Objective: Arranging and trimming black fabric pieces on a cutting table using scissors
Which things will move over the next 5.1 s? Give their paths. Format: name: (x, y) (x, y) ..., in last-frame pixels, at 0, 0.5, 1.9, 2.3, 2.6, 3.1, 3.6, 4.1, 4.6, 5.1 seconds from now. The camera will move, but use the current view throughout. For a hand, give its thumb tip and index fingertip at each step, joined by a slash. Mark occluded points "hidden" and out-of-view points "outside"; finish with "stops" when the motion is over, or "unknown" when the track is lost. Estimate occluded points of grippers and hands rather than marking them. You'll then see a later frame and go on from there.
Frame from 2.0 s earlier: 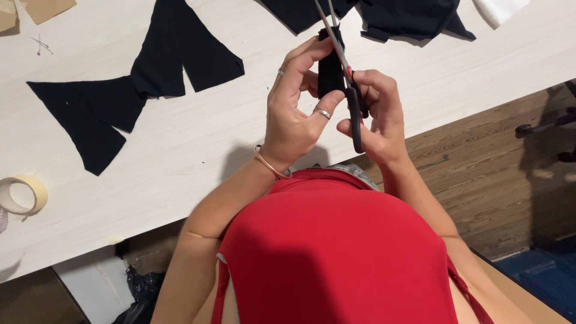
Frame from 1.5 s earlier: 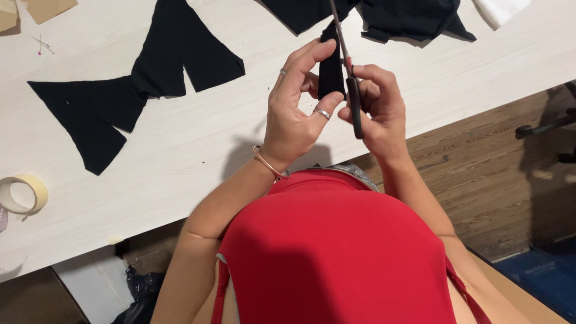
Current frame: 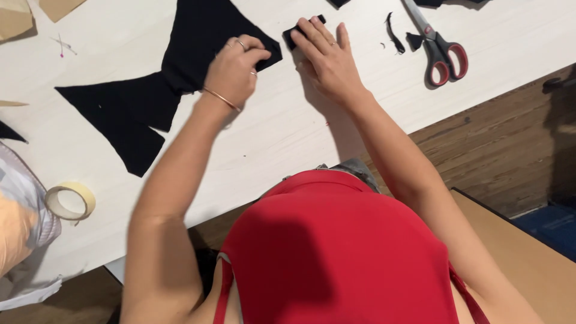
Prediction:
small tapered black fabric piece: (301, 32) (299, 40) (306, 41) (304, 43) (304, 43) (304, 43) (304, 43) (302, 43) (371, 91) (372, 88)
black fabric triangle with slit: (121, 112) (121, 112) (121, 112) (121, 112) (121, 112) (121, 112) (116, 100) (94, 101) (94, 101) (99, 100)
black fabric triangle with slit: (205, 36) (205, 36) (205, 36) (205, 36) (205, 36) (205, 36) (215, 45) (214, 46) (237, 54) (249, 61)
left hand: (247, 66)/(268, 55) (259, 57)/(278, 43) (179, 155)/(185, 129) (188, 143)/(195, 121) (192, 149)/(200, 125) (178, 141)/(160, 121) (154, 139)/(142, 116) (161, 119)/(150, 96) (281, 104)/(262, 59) (154, 88)/(98, 66)
right hand: (305, 59)/(292, 33) (281, 81)/(282, 45) (296, 77)/(292, 46) (332, 112)/(340, 80) (288, 138)/(291, 100) (284, 111)/(291, 71) (222, 120)/(213, 82) (272, 75)/(292, 32) (338, 102)/(365, 66) (224, 91)/(232, 44)

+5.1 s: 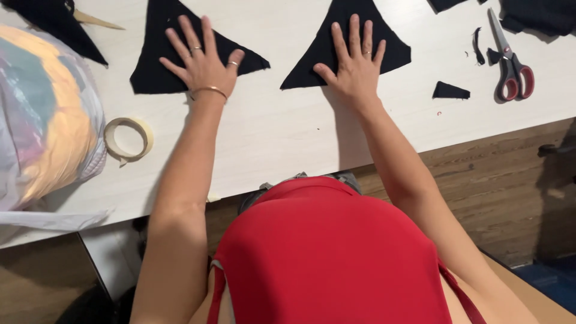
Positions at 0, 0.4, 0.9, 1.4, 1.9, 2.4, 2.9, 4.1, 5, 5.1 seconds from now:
black fabric triangle with slit: (187, 52) (210, 80) (205, 75) (215, 85) (243, 66) (251, 60) (251, 58) (251, 54) (216, 64) (216, 64)
black fabric triangle with slit: (353, 41) (362, 45) (372, 33) stops
left hand: (243, 53)/(203, 18) (263, 83)/(228, 50) (249, 99)/(229, 68) (250, 103)/(224, 72) (252, 83)/(244, 54) (270, 81)/(255, 47) (272, 76)/(256, 41) (306, 99)/(326, 83) (236, 78)/(231, 45) (230, 79)/(225, 46)
right hand: (315, 68)/(336, 26) (333, 60)/(350, 23) (272, 94)/(280, 88) (294, 88)/(298, 85) (325, 72)/(336, 69) (333, 80)/(343, 74) (333, 78)/(342, 70) (341, 93)/(329, 82) (374, 67)/(375, 40) (379, 62)/(380, 34)

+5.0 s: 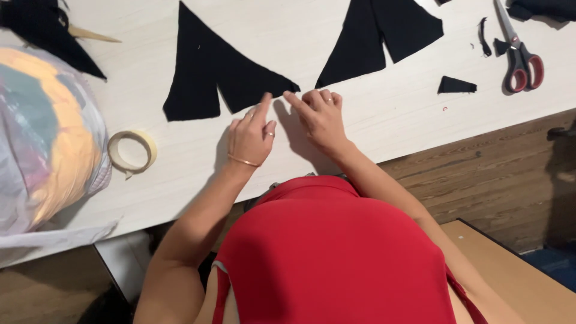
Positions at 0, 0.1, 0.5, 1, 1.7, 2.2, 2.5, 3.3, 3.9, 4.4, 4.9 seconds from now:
left hand: (233, 83)/(226, 50) (228, 84)/(220, 51) (231, 125)/(219, 91) (244, 148)/(227, 116) (247, 152)/(229, 120) (257, 137)/(249, 105) (278, 117)/(291, 86) (280, 115)/(296, 88) (281, 114)/(296, 87) (197, 62)/(211, 30) (170, 30)/outside
right hand: (374, 65)/(374, 37) (379, 59)/(379, 31) (391, 65)/(382, 51) (394, 81)/(385, 68) (394, 82)/(385, 69) (339, 99)/(323, 87) (304, 99)/(296, 87) (307, 98)/(298, 85) (308, 97)/(298, 85) (311, 99)/(298, 87) (312, 101)/(299, 87)

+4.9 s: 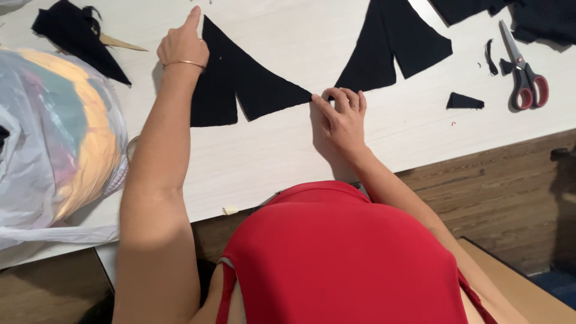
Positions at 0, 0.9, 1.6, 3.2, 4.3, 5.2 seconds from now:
black fabric triangle with slit: (231, 76) (231, 76) (231, 76) (231, 76) (234, 80) (271, 75)
left hand: (193, 40)/(195, 6) (190, 42)/(195, 7) (340, 124)/(338, 90) (337, 126)/(331, 94) (260, 105)/(257, 84) (291, 105)/(287, 73)
right hand: (325, 110)/(314, 97) (327, 112)/(315, 98) (358, 98)/(344, 89) unknown

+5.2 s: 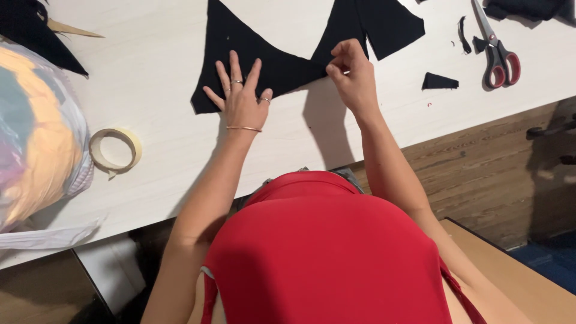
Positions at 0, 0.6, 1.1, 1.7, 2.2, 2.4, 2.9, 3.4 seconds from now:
black fabric triangle with slit: (241, 63) (244, 59) (248, 52) stops
left hand: (265, 94)/(259, 60) (269, 91)/(263, 57) (266, 84)/(263, 50) (269, 84)/(266, 51) (268, 84)/(266, 50) (268, 84)/(266, 50) (270, 84)/(267, 50) (273, 85)/(270, 51)

